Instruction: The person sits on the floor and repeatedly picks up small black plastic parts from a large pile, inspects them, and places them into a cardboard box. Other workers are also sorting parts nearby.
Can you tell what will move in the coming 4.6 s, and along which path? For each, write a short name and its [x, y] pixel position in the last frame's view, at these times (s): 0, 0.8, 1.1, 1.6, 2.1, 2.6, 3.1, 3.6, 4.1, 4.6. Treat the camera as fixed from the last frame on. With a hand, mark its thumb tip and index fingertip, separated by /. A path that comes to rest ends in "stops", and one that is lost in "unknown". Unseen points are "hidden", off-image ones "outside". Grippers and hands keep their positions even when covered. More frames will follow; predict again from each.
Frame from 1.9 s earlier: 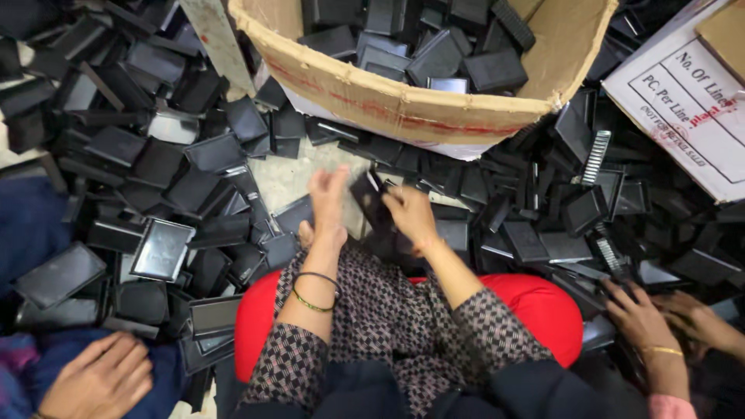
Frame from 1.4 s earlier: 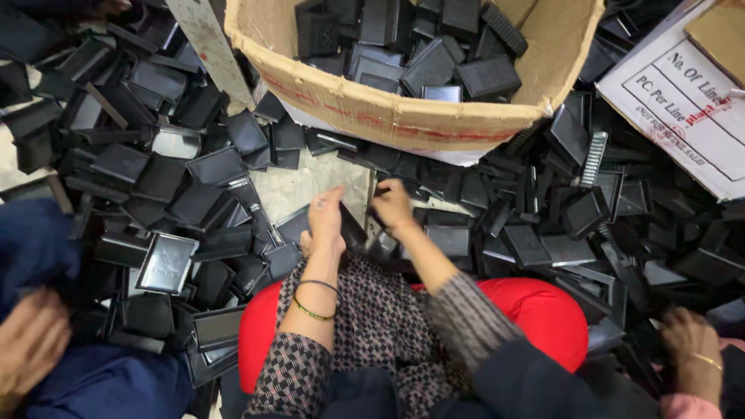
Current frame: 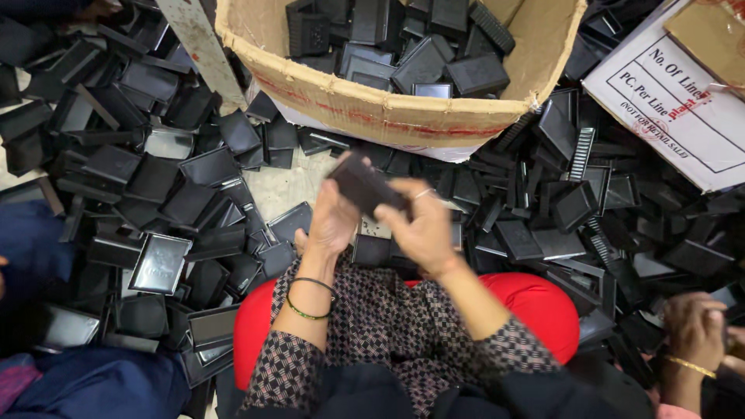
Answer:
black plastic case half: hidden [382, 201] [330, 206] [333, 204] [348, 223] [356, 225] [364, 231] [352, 219] [489, 48] hidden
black ribbed plastic case half: hidden hidden hidden hidden [418, 174] [397, 205] [387, 209] [359, 214] [495, 44] hidden
left hand: [328, 181]/[347, 159] [352, 181]/[347, 182] [329, 181]/[328, 188] [326, 178]/[309, 177] [342, 185]/[332, 182] [355, 186]/[352, 188] [354, 182]/[380, 191] [320, 182]/[357, 190] [306, 178]/[340, 183] [392, 203]/[373, 192]
right hand: [381, 210]/[392, 186] [378, 215]/[387, 206] [358, 223]/[362, 200] [375, 197]/[370, 187] [418, 181]/[431, 162] [406, 214]/[413, 208] [382, 224]/[399, 195] [364, 245]/[377, 213] [459, 58]/[477, 36] [414, 224]/[421, 221]

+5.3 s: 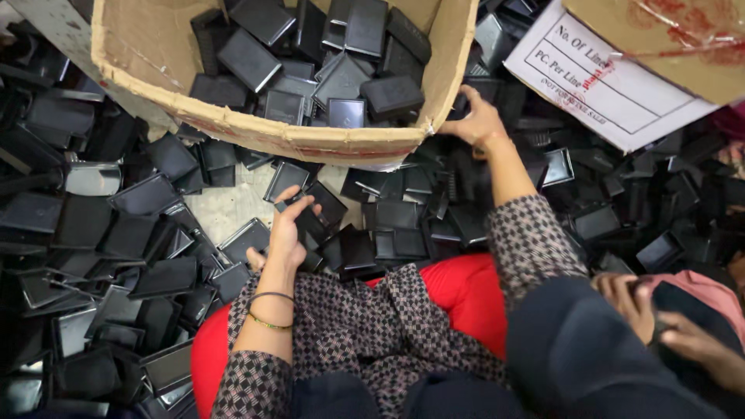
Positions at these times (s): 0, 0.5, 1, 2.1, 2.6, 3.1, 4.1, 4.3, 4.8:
black plastic case half: [309, 221] [336, 231] [302, 229] [312, 224] [307, 167] [302, 39] stops
black plastic case half: hidden hidden hidden hidden hidden hidden [302, 221] [314, 224] [323, 216]
left hand: [305, 201]/[296, 189] [341, 216]/[354, 215] [274, 193]/[276, 191] [258, 193]/[303, 193] [216, 203]/[262, 191] [246, 193]/[274, 192] [248, 187]/[276, 188] [256, 191]/[299, 188] [302, 189]/[303, 179]
right hand: [437, 134]/[457, 97] [354, 238]/[376, 212] [372, 202]/[369, 184] [311, 257]/[312, 226] [321, 199]/[313, 167] [350, 246]/[359, 227] [328, 227]/[331, 185] [334, 231]/[341, 203] [315, 243]/[323, 214]

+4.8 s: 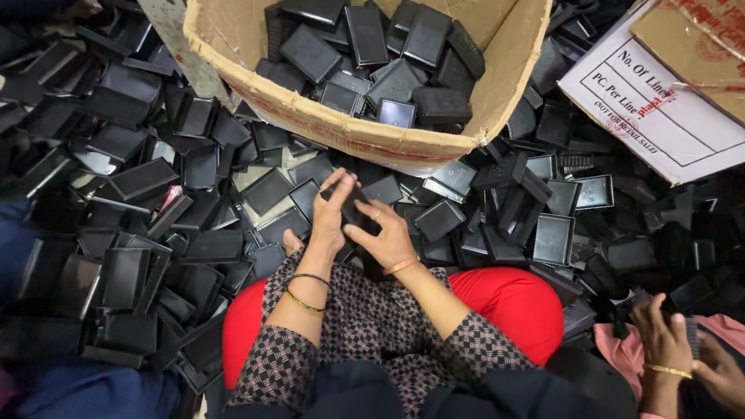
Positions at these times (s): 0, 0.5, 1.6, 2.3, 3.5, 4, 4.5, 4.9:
black plastic case half: [354, 209] [360, 153] [369, 55] [369, 55] [369, 55] hidden hidden hidden
black ribbed plastic case half: [362, 209] [362, 151] hidden hidden hidden hidden hidden hidden
black plastic case half: hidden hidden [341, 212] [344, 210] [415, 88] stops
black plastic case half: hidden hidden hidden hidden [375, 232] [349, 233] [360, 259] [369, 249]
black ribbed plastic case half: hidden hidden hidden hidden hidden hidden [401, 235] [431, 245]
left hand: [344, 178]/[345, 170] [277, 173]/[318, 159] [329, 173]/[334, 174] [300, 177]/[337, 185] [381, 210]/[357, 208] [360, 199]/[357, 197] [376, 212]/[383, 215] [353, 195]/[389, 209]
right hand: [350, 232]/[361, 205] [381, 182]/[400, 152] [386, 196]/[370, 172] [340, 234]/[347, 203] [387, 229]/[396, 224] [423, 223]/[428, 215] [426, 210]/[408, 206] [423, 281]/[434, 238]

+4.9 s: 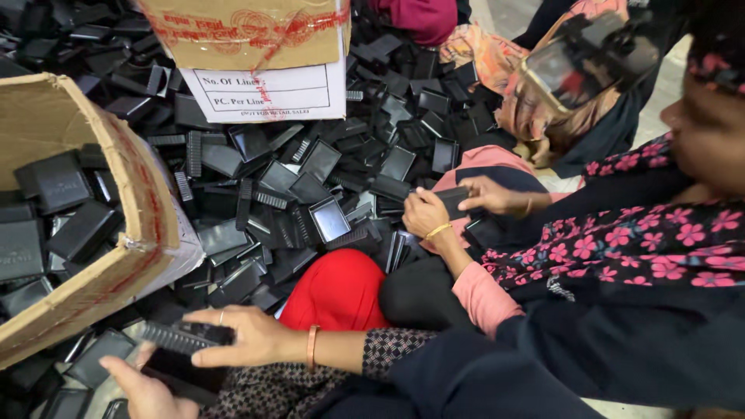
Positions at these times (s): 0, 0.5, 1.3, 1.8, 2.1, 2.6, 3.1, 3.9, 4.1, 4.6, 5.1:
black ribbed plastic case half: [186, 338] [185, 372] hidden hidden hidden hidden hidden hidden hidden hidden hidden
black plastic case half: hidden hidden [215, 330] [218, 354] [213, 388] [193, 350] [194, 376] hidden hidden hidden hidden
black ribbed plastic case half: hidden hidden hidden hidden hidden hidden hidden hidden hidden [247, 305] [220, 359]
left hand: [108, 359]/[171, 327] [124, 385]/[166, 371] [225, 317]/[206, 308] [184, 342]/[186, 325] [145, 379]/[190, 353] [144, 357]/[182, 326] [186, 367]/[156, 346] [182, 334]/[192, 331] [196, 350]/[219, 339] [158, 362]/[205, 329] [169, 360]/[209, 337]
right hand: [202, 371]/[192, 326] [210, 397]/[210, 358] [274, 237]/[288, 217] [210, 294]/[208, 284] [226, 246]/[209, 235] [202, 369]/[198, 330] [218, 362]/[209, 351] [242, 322]/[249, 316] [242, 341]/[255, 331] [253, 320]/[253, 289] [240, 372]/[223, 348]

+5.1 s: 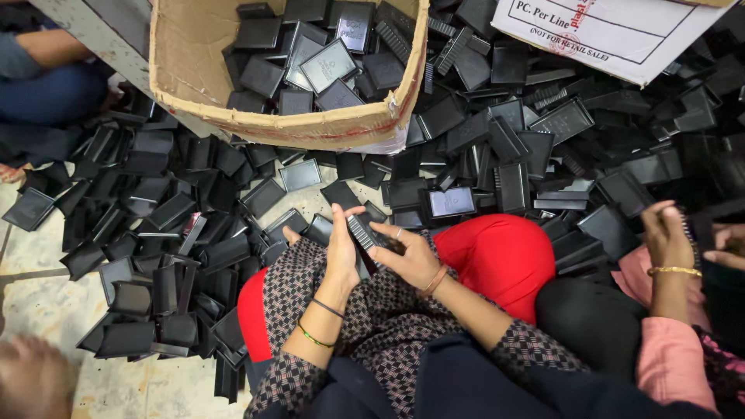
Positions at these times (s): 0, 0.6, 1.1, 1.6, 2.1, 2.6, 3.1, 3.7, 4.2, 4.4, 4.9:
black plastic case half: [359, 250] [354, 234] [285, 13] stops
black plastic case half: hidden hidden [347, 160] [342, 243] [355, 261] [356, 259] [338, 246] [302, 82] [337, 23] stops
black ribbed plastic case half: hidden hidden hidden hidden hidden [352, 218] [340, 242] [291, 88] hidden hidden hidden
black plastic case half: hidden hidden hidden hidden hidden hidden hidden hidden hidden [350, 225] [354, 244]
left hand: [334, 209]/[364, 211] [347, 198]/[335, 208] [370, 147]/[343, 126] [324, 207]/[333, 210] [336, 223]/[343, 232] [346, 222]/[356, 217] [287, 218]/[323, 208] [229, 207]/[253, 185] [336, 205]/[345, 207] [346, 203]/[340, 201] [345, 205]/[354, 214]
right hand: [373, 254]/[370, 227] [373, 245]/[373, 228] [449, 180]/[460, 183] [384, 176]/[399, 140] [419, 212]/[411, 166] [377, 223]/[376, 203] [346, 275]/[343, 240] [326, 155]/[317, 110] [393, 180]/[391, 166] [354, 226]/[360, 211] [430, 176]/[440, 166]

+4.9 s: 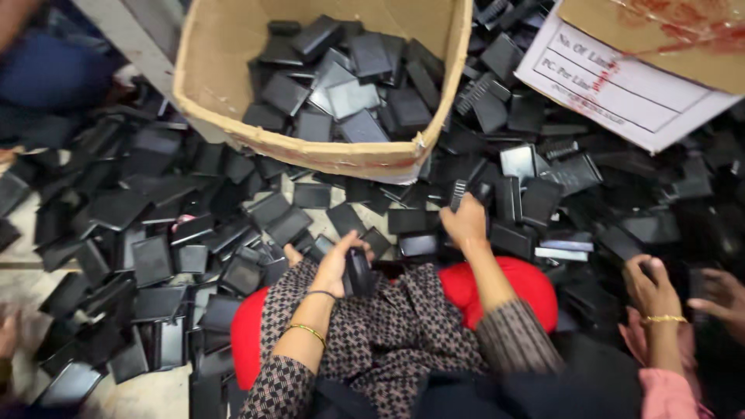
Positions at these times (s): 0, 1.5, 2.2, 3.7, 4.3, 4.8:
black plastic case half: [357, 272] [343, 284] [348, 54] hidden hidden hidden
black ribbed plastic case half: [460, 196] [346, 281] [348, 49] hidden hidden hidden
black plastic case half: hidden hidden hidden [346, 266] [353, 296] hidden
black ribbed plastic case half: hidden hidden hidden [357, 240] [356, 291] hidden
left hand: [353, 233]/[361, 242] [303, 243]/[331, 256] [280, 226]/[300, 225] [310, 228]/[348, 220] [319, 247]/[331, 259] [324, 221]/[330, 223]
right hand: [441, 212]/[451, 203] [350, 313]/[352, 273] [448, 131]/[471, 124] [363, 268]/[367, 235] [358, 312]/[360, 275] [435, 190]/[434, 184]

